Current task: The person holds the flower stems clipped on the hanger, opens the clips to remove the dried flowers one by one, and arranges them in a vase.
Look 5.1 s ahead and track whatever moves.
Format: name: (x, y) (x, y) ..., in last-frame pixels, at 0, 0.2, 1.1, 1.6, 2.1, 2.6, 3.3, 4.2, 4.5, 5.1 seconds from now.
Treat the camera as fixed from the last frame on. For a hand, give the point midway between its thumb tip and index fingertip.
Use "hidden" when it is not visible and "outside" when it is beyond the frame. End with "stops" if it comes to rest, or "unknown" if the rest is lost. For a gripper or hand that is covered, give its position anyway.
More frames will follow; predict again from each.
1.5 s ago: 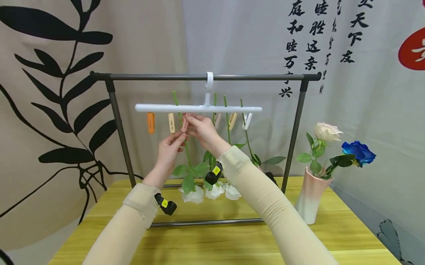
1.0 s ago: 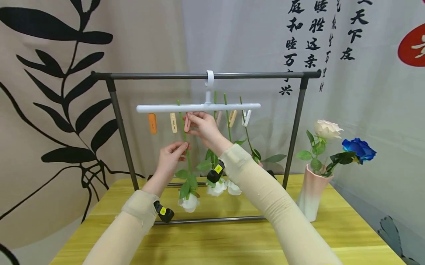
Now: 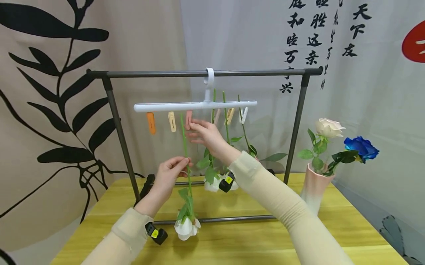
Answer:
white rose with leafy stem: (189, 201) (190, 203) (187, 213) (195, 208) (219, 192) (235, 179) (273, 129) (305, 116) (299, 122) (294, 134)
white rose with leafy stem: (211, 160) (211, 160) (211, 160) (211, 160) (211, 160) (211, 160) (213, 161) (216, 162) stops
left hand: (187, 160) (189, 161) (199, 173) (201, 168) (199, 145) (199, 127) (211, 123) stops
right hand: (187, 122) (194, 133) (197, 164) (213, 163) (251, 155) (281, 154) (306, 149) (312, 157) (310, 162) (305, 167)

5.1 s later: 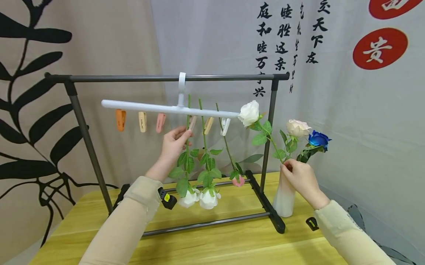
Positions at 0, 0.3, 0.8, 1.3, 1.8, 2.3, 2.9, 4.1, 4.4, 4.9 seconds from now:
white rose with leafy stem: (267, 135) (267, 134) (265, 133) (272, 133) (279, 141) (278, 150) stops
white rose with leafy stem: (187, 163) (187, 163) (187, 163) (190, 163) (190, 164) (192, 163) (191, 162) (196, 162) (196, 163) (193, 167)
left hand: (186, 128) (186, 128) (186, 128) (187, 128) (187, 128) (188, 128) (186, 129) (194, 136) (194, 137) (190, 141)
right hand: (278, 166) (279, 161) (270, 148) (276, 144) (280, 158) (277, 155) (262, 153) (192, 115) (190, 115) (186, 118)

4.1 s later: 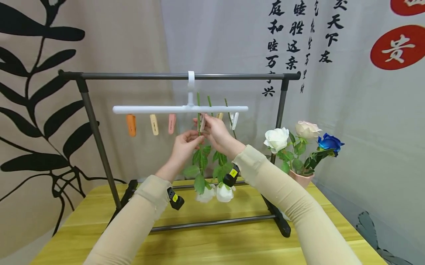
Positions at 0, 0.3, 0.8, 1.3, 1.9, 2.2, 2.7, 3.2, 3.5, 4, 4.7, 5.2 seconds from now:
large white rose with leafy stem: (221, 162) (221, 162) (221, 162) (221, 162) (221, 162) (221, 162) (221, 162) (221, 162) (221, 162) (202, 181) (209, 185) (229, 206)
white rose with leafy stem: (201, 162) (201, 162) (197, 166) (197, 172) (200, 168) (200, 168) (201, 170) (200, 164) stops
left hand: (199, 135) (200, 136) (196, 140) (197, 144) (199, 139) (199, 138) (199, 139) (199, 141) (192, 143) (168, 162) (175, 173) (185, 185)
right hand: (198, 114) (197, 114) (192, 116) (197, 121) (197, 114) (197, 113) (197, 114) (205, 126) (204, 144) (198, 169) (209, 178) (224, 197)

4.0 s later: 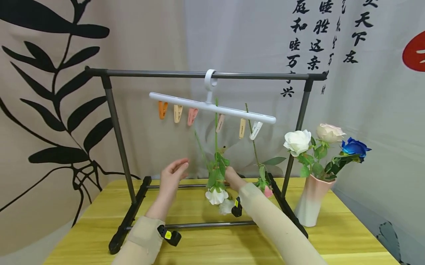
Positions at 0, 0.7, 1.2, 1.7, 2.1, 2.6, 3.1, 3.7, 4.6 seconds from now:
large white rose with leafy stem: (222, 181) (230, 186) (250, 208) (257, 232) (252, 234) (251, 235) (245, 227) (239, 219) (231, 218)
left hand: (185, 160) (191, 172) (201, 184) (224, 208) (232, 213) (238, 225) (232, 208) (228, 192) (226, 196)
right hand: (212, 168) (224, 178) (239, 198) (239, 218) (237, 226) (240, 235) (239, 212) (223, 183) (223, 189)

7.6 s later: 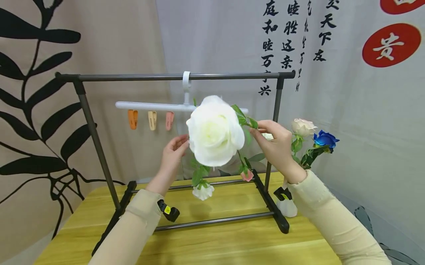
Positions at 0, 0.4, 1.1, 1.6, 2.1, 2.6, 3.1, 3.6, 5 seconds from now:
large white rose with leafy stem: (239, 125) (251, 103) (268, 94) (281, 111) (310, 107) (330, 102) (310, 128) (306, 137) (291, 160)
left hand: (184, 138) (187, 133) (191, 129) (195, 129) stops
right hand: (247, 128) (251, 116) (258, 121) (272, 136) (297, 133) (311, 129) (301, 146) (299, 162) (295, 169)

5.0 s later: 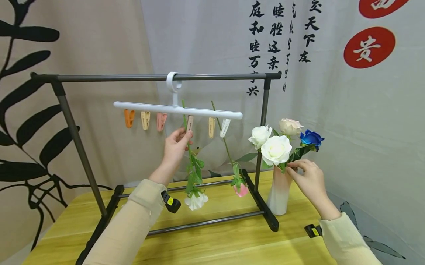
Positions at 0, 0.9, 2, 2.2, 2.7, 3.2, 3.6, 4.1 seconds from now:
white rose with leafy stem: (193, 167) (191, 166) (192, 166) (192, 166) (193, 169) (189, 184) (188, 186) (189, 188)
left hand: (186, 129) (185, 130) (187, 139) (187, 140) (188, 142) (186, 156) (185, 158) (186, 160)
right hand: (283, 167) (253, 150) (187, 118) (188, 117) (185, 117) (186, 117) (187, 117) (190, 126)

